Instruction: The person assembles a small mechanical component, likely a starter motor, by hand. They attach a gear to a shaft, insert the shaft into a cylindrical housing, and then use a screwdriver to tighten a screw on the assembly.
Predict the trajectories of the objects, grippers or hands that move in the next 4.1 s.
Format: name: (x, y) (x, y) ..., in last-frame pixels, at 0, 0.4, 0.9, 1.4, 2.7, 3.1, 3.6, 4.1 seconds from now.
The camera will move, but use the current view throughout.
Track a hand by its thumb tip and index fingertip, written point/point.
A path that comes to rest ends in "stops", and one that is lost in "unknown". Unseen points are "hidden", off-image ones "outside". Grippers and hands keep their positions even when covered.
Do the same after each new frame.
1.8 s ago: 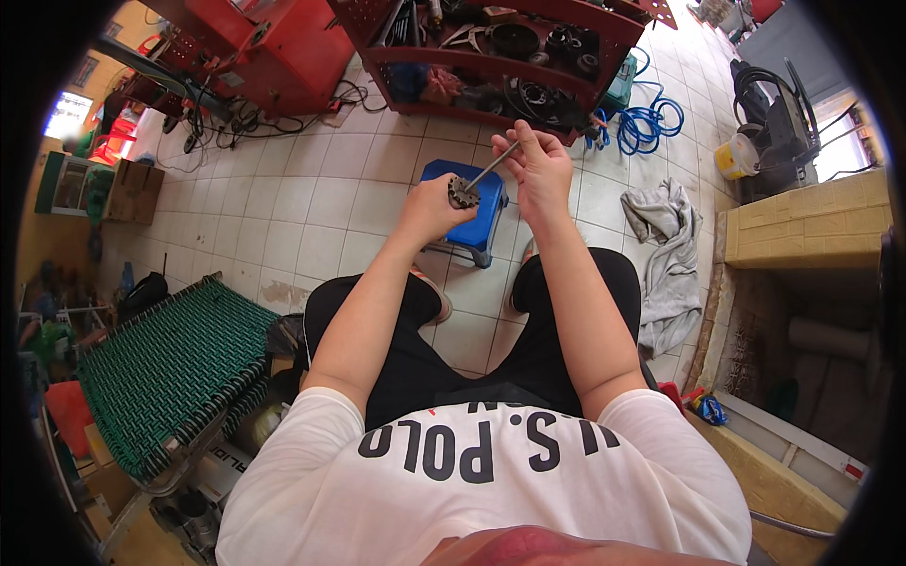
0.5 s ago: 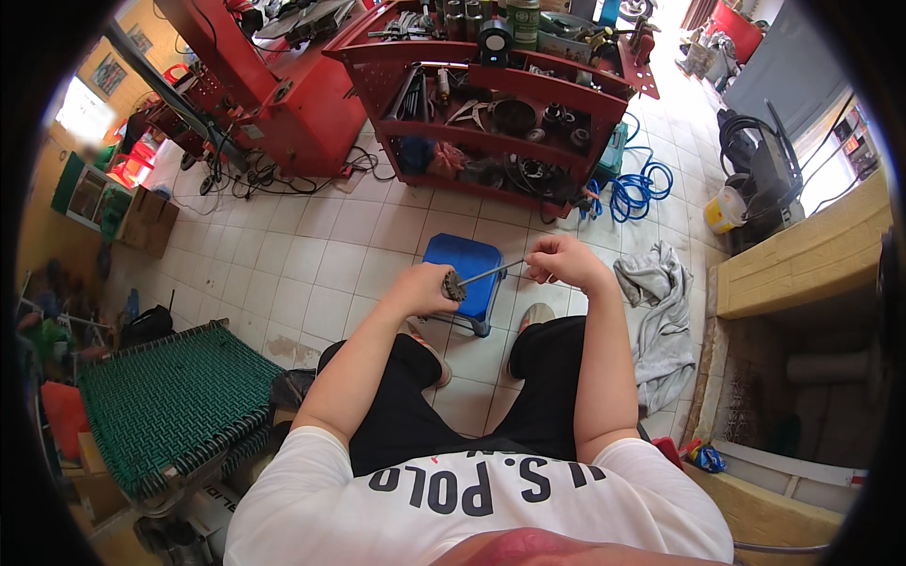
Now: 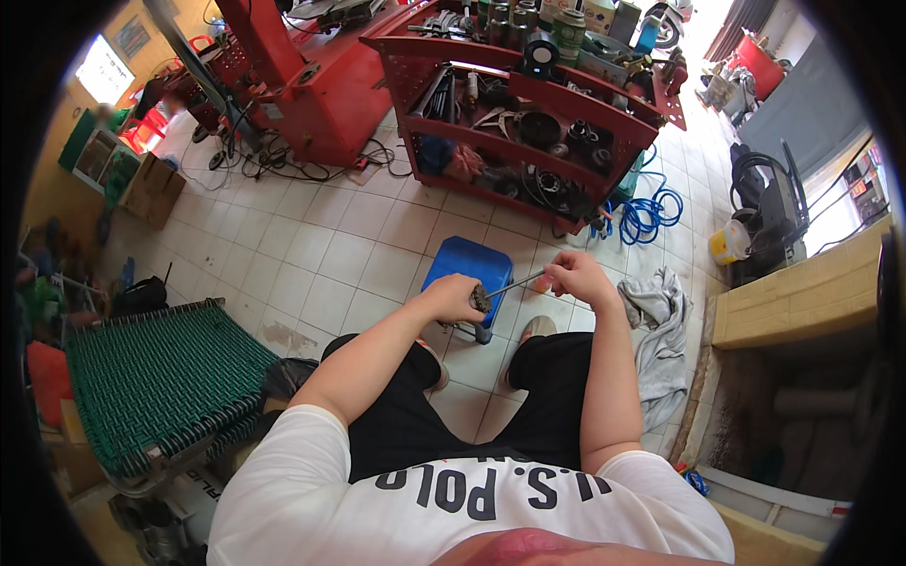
thin steel shaft: (515, 284) (513, 284) (513, 283) (511, 275) (510, 275) (511, 273) stops
right hand: (547, 268)/(551, 273) (540, 261)/(543, 263) (542, 256)/(548, 265) (543, 259)/(542, 257) (543, 259)/(542, 265) (546, 255)/(544, 257) (545, 251)/(542, 255) (541, 250)/(541, 252)

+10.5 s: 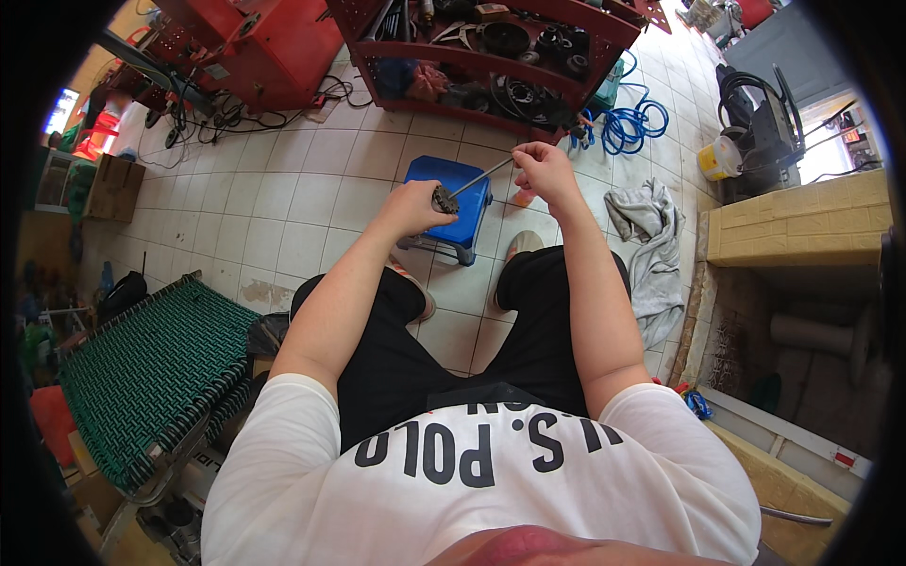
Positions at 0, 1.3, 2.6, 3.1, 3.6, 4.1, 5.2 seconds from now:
left hand: (453, 219)/(439, 202) (451, 221)/(438, 201) (451, 222)/(439, 203) (450, 221)/(437, 202) (451, 221)/(438, 203) (450, 225)/(438, 206) (451, 237)/(444, 221)
right hand: (515, 153)/(513, 156) (515, 150)/(519, 167) (511, 155)/(515, 161) (515, 160)/(513, 157) (514, 149)/(518, 158) (514, 161)/(510, 159) (506, 167)/(502, 171)

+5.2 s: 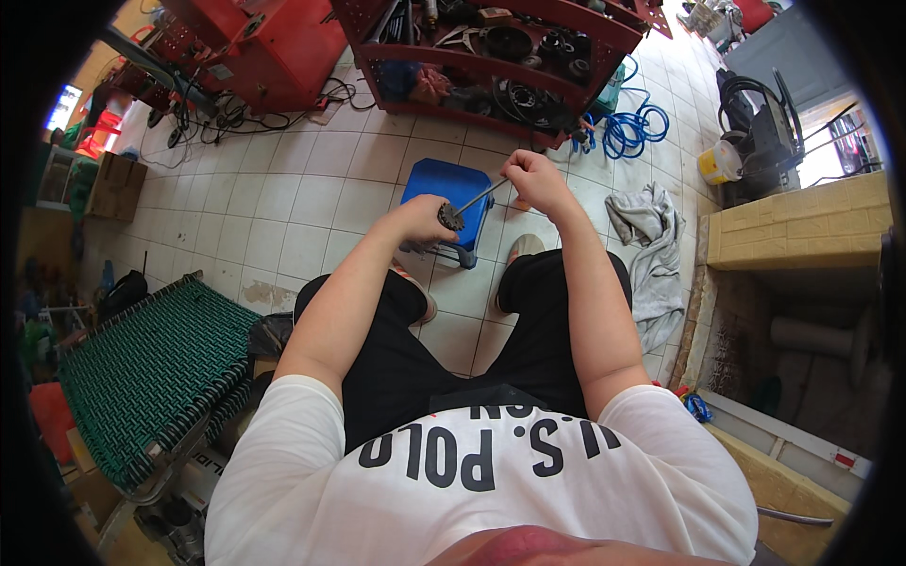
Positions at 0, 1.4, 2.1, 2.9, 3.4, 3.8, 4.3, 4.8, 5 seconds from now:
metal housing with gear: (447, 218) (445, 229) (452, 232) (444, 227) (452, 234) (453, 236) (446, 239) (446, 219) (445, 203)
left hand: (453, 240)/(446, 223) (459, 244)/(456, 223) (459, 238)/(465, 226) (465, 237)/(458, 228) (463, 239)/(465, 234) (467, 246)/(466, 236) (458, 255)/(466, 248) (452, 238)/(448, 219) (448, 223)/(445, 194)
right hand: (508, 170)/(504, 174) (515, 160)/(508, 163) (519, 156)/(513, 158) (517, 156)/(511, 161) (519, 156)/(513, 161) (517, 158)/(511, 161) stops

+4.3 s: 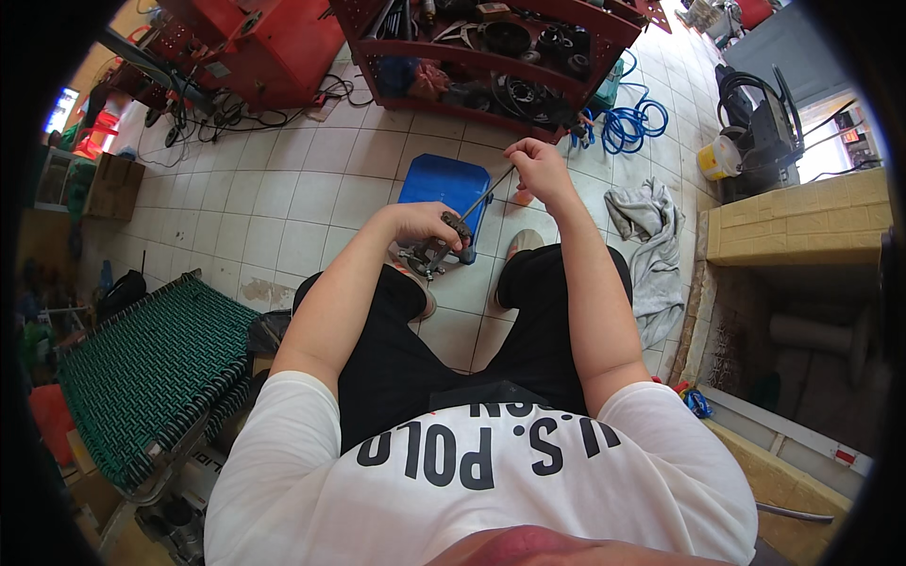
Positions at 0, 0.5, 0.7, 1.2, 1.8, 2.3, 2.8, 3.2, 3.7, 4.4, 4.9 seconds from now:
metal housing with gear: (446, 233) (445, 213) (444, 198) (456, 233) (444, 225) (444, 221) (447, 230) stops
left hand: (458, 250)/(465, 243) (452, 233)/(447, 214) (447, 217)/(444, 188) (459, 236)/(470, 206) (465, 239)/(473, 215) (465, 224)/(468, 215) (464, 244)/(478, 220) (460, 238)/(465, 217) (460, 233)/(472, 210) (459, 249)/(476, 222) (454, 245)/(467, 226)

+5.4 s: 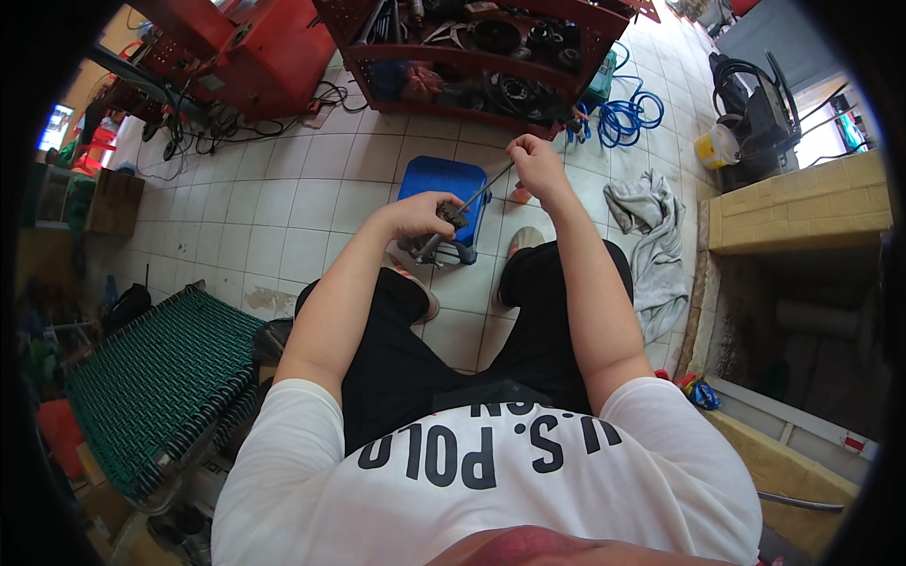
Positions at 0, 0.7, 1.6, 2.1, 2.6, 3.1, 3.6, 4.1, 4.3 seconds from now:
thin steel shaft: (487, 185) (483, 189) (473, 219) stops
left hand: (449, 238)/(465, 213) (460, 243)/(460, 229) (442, 252)/(447, 226) stops
right hand: (511, 148)/(509, 153) (507, 156)/(503, 159) (495, 211)/(508, 214) (494, 206)/(514, 221) (493, 204)/(511, 211) (496, 207)/(509, 205) (492, 215)/(511, 230) (496, 214)/(506, 209) (494, 219)/(503, 216)

